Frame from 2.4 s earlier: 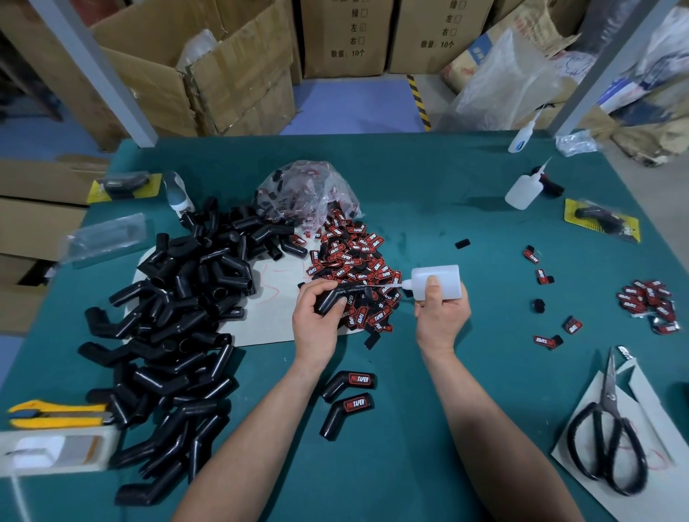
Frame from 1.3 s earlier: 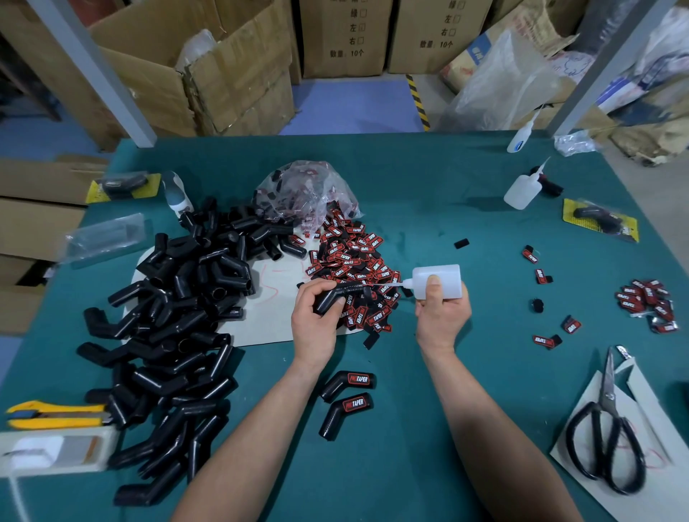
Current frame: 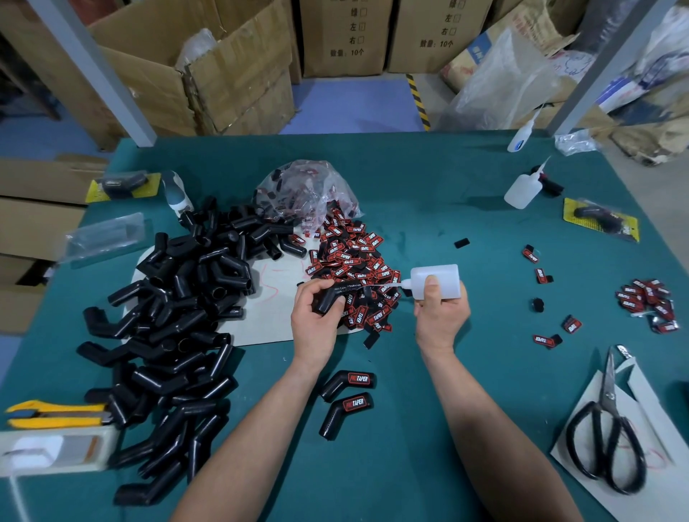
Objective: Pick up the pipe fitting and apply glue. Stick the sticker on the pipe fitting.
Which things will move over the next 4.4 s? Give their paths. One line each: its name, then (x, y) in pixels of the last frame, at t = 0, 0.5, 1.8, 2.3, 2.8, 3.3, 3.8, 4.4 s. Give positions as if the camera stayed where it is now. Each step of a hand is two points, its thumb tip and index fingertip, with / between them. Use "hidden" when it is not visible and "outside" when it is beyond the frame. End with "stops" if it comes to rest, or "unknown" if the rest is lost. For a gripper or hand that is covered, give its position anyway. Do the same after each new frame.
white glue squeeze bottle: (434, 283) (435, 282) (434, 283) (429, 285) (429, 285) (429, 284) (408, 281) (422, 275)
right hand: (430, 275)/(432, 286) (431, 276)/(432, 287) (431, 276)/(432, 286) (427, 279)/(429, 286) (426, 279)/(426, 287) (427, 279)/(427, 287) (395, 285)/(406, 274) (410, 283)/(427, 274)

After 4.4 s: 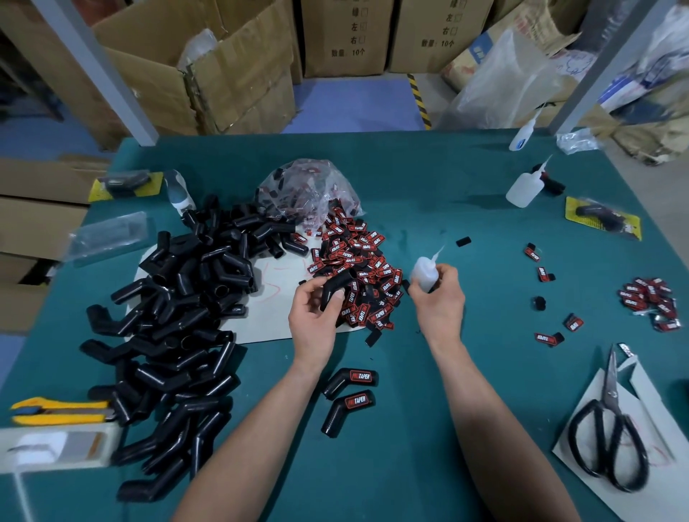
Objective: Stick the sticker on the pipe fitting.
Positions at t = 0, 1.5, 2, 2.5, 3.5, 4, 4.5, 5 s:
red and black logo sticker: hidden hidden (356, 297) (368, 290) (376, 276) (378, 277) (377, 277) (366, 282)
right hand: (412, 281)/(429, 272) (366, 293)/(360, 292) (355, 303)/(359, 292) (375, 286)/(374, 279) (382, 281)/(380, 268) (383, 277)/(383, 267) (383, 275)/(384, 266) (376, 282)/(374, 276)

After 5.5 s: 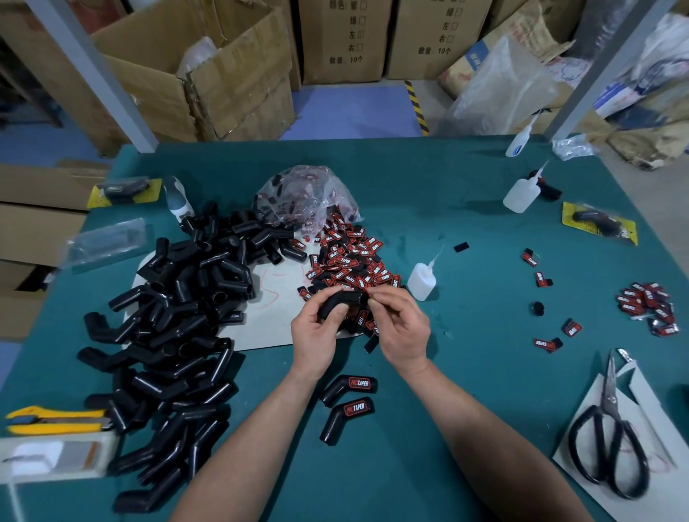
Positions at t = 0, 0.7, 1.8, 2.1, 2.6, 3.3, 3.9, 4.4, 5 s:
right hand: (373, 296)/(374, 288) (380, 287)/(380, 279) (364, 298)/(362, 298) (364, 298)/(362, 298) (364, 298)/(361, 297) (364, 298)/(362, 297) (375, 289)/(371, 279) (354, 299)/(357, 283) (355, 303)/(365, 299)

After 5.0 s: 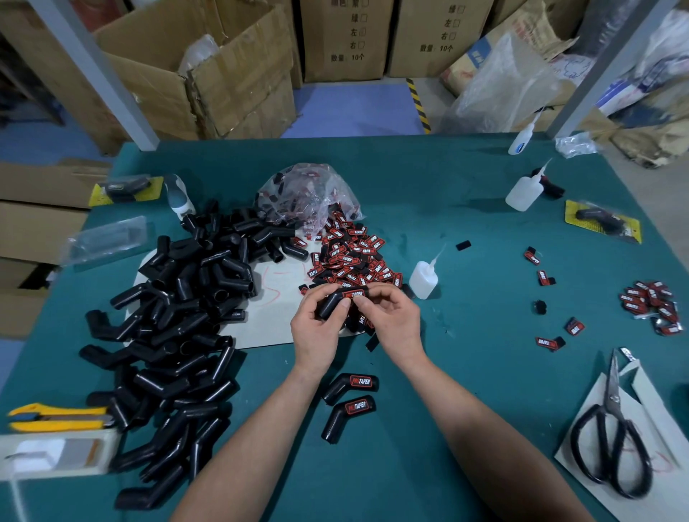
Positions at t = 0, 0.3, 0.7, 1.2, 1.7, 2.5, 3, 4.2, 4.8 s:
red and black logo sticker: (353, 293) (351, 293) (351, 293) (357, 297) (362, 298) (366, 301) (364, 299) (360, 303) (367, 303)
left hand: (344, 300)/(337, 287) (343, 298)/(337, 285) (343, 299)/(338, 285) (345, 303)/(341, 288) (344, 304)/(345, 287) (347, 304)/(350, 287) (349, 306)/(347, 290) (346, 305)/(344, 295) (350, 307)/(347, 297)
right hand: (357, 301)/(366, 297) (358, 302)/(361, 298) (359, 297)/(358, 298) (356, 302)/(354, 307) (357, 302)/(352, 302) (356, 305)/(353, 299) (357, 302)/(351, 299) (355, 306)/(351, 307) (356, 304)/(351, 299)

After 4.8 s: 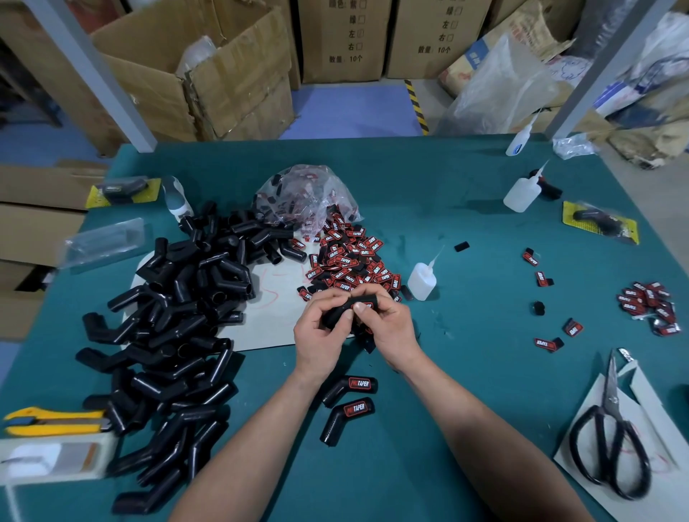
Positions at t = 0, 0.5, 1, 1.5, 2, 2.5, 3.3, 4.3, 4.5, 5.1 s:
right hand: (355, 306)/(349, 301) (356, 308)/(354, 303) (356, 307)/(355, 302) (356, 306)/(354, 303) (357, 302)/(352, 302) (357, 303)/(350, 302) (358, 304)/(357, 301) (360, 303)/(358, 304) (357, 306)/(358, 310) (353, 310)/(356, 320)

